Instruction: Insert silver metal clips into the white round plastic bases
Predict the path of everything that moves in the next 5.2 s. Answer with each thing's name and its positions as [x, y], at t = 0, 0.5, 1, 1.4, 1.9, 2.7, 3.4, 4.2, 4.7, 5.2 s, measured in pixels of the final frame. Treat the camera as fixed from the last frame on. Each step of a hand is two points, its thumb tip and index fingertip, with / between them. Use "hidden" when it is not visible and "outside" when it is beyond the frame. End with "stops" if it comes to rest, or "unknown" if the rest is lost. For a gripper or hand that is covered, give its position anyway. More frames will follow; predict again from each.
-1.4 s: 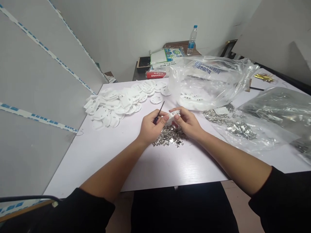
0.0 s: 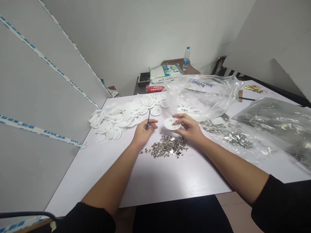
white round plastic base: [172, 124] [170, 128] [171, 130] [174, 126] [173, 128] [173, 129] [174, 134] [174, 135] [174, 136] [186, 143]
thin dark metal tool: [148, 119] [152, 122] [152, 122] [150, 114] [154, 119] [156, 122] [157, 123] [160, 124] [162, 125] [171, 130]
left hand: [157, 124]/[157, 123] [160, 127]/[159, 127] [163, 128]/[161, 129] [160, 121]/[158, 123] [165, 125]/[161, 126] [167, 128]/[164, 130] [167, 129]/[165, 131] [168, 130]/[165, 132] [169, 130]/[167, 132] [178, 137]/[175, 138]
right hand: [173, 131]/[173, 126] [173, 132]/[172, 129] [173, 135]/[173, 128] [175, 134]/[179, 126] [173, 135]/[175, 125] [176, 126]/[170, 118] [172, 132]/[169, 134] [173, 138]/[173, 139] [172, 139]/[172, 139] [180, 154]/[177, 134]

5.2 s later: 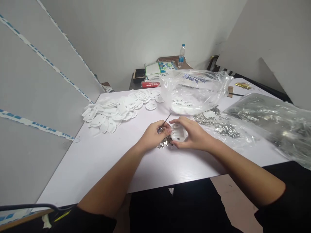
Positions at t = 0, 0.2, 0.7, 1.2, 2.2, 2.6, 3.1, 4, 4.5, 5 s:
white round plastic base: [178, 132] [192, 142] [193, 148] [192, 150] [193, 151] [193, 151] [191, 149] [191, 150] [194, 149] [170, 110]
thin dark metal tool: [165, 121] [170, 130] [178, 145] [179, 146] [180, 147] [181, 146] [179, 148] [181, 149] [181, 142] hidden
left hand: [172, 128]/[169, 129] [171, 132]/[175, 132] [172, 150]/[181, 146] [172, 150]/[182, 147] [170, 148]/[179, 149] [171, 148]/[180, 148] [175, 150]/[181, 150] [176, 150]/[179, 153] [175, 144]/[180, 141] [169, 116]/[170, 114]
right hand: [173, 143]/[170, 125] [186, 151]/[185, 135] [188, 157]/[188, 145] [189, 157]/[188, 146] [190, 157]/[191, 149] [190, 157]/[192, 149] [190, 157]/[192, 148] [189, 157]/[192, 149] [189, 155]/[193, 145] [169, 108]/[172, 106]

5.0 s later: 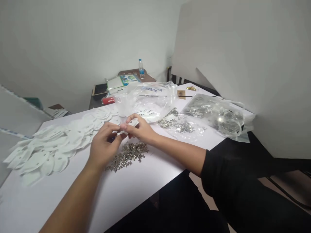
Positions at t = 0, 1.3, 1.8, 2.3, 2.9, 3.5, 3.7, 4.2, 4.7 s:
white round plastic base: [124, 129] [126, 138] [127, 140] [132, 132] [130, 134] [131, 136] [131, 139] [130, 144] [131, 141]
thin dark metal tool: hidden [107, 141] [118, 143] [121, 141] [114, 140] [106, 138] [112, 137] [121, 139] [115, 139]
left hand: [126, 134]/[127, 132] [123, 144]/[117, 146] [127, 145]/[125, 142] [120, 147]/[123, 145] [122, 147]/[122, 148] [117, 140]/[117, 140] [122, 140]/[122, 139] [125, 144]/[121, 138] [126, 142]/[124, 142]
right hand: [119, 129]/[128, 124] [123, 139]/[131, 147] [126, 135]/[131, 139] [128, 139]/[132, 128] [128, 144]/[129, 130] [129, 144]/[128, 131] [129, 148]/[125, 136] [129, 153]/[123, 142] [128, 152]/[125, 139]

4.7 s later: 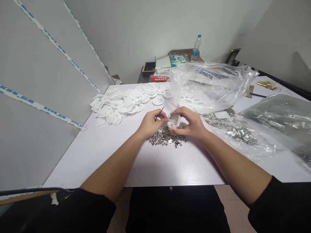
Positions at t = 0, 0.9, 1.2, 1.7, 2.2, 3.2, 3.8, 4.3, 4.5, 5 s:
white round plastic base: [174, 121] [175, 122] [175, 124] [175, 126] [191, 148] [190, 155] stops
thin dark metal tool: [159, 113] [157, 114] [157, 114] [159, 114] [171, 137] [176, 157] stops
left hand: [168, 119]/[166, 119] [169, 123]/[164, 120] [168, 126]/[163, 123] [171, 128]/[165, 125] [167, 140]/[176, 139] [168, 158]/[179, 158] [172, 159]/[178, 160] [170, 159]/[178, 159] [170, 159]/[178, 159] [173, 159]/[177, 159]
right hand: [170, 130]/[172, 117] [174, 133]/[174, 116] [172, 137]/[174, 119] [170, 140]/[174, 122] [188, 160]/[184, 142] [186, 164]/[190, 155] [186, 164]/[190, 156] stops

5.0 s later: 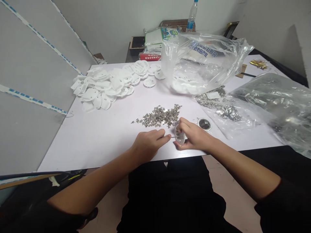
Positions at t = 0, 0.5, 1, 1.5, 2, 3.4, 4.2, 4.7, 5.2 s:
white round plastic base: [179, 134] [180, 133] [180, 134] [180, 134] [182, 132] [164, 108] [162, 102] [164, 101] hidden
thin dark metal tool: [168, 137] [168, 137] [170, 138] [173, 138] [168, 131] [156, 97] [151, 91] [152, 97] [140, 92]
left hand: [164, 138]/[168, 138] [163, 138]/[168, 138] [163, 140]/[165, 142] [167, 142]/[165, 145] [165, 130]/[168, 128] [164, 102]/[160, 108] [159, 95]/[156, 103] [160, 102]/[153, 106] [142, 93]/[145, 93]
right hand: [176, 142]/[180, 135] [177, 141]/[181, 134] [175, 141]/[181, 135] [175, 141]/[180, 135] [175, 138]/[183, 127] [163, 102]/[163, 103] [164, 96]/[162, 99] [162, 102]/[168, 104] [197, 68]/[203, 69]

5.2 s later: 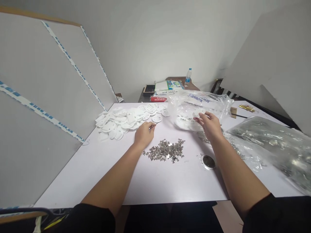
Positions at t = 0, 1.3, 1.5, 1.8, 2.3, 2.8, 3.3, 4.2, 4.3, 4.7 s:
thin dark metal tool: [152, 126] [162, 140] [162, 140] [163, 139] [159, 135] [158, 132] [158, 132] [156, 130] stops
white round plastic base: [157, 118] [177, 128] [176, 129] [176, 129] [171, 134] [169, 137] [168, 135] [173, 134] [173, 133] [174, 130]
left hand: [153, 127]/[155, 127] [164, 142]/[165, 141] [164, 144]/[164, 144] [162, 142]/[162, 143] [162, 137]/[161, 138] [162, 133]/[161, 133] [162, 135]/[160, 134] [162, 132]/[165, 132] [162, 132]/[165, 132] [164, 133]/[163, 132]
right hand: [198, 111]/[202, 112] [180, 129]/[177, 122] [178, 130]/[176, 121] [178, 129]/[176, 121] [173, 134]/[170, 126] [170, 135]/[168, 128] [170, 135]/[167, 127] [172, 133]/[174, 129] [173, 132]/[176, 129] [172, 130]/[175, 125]

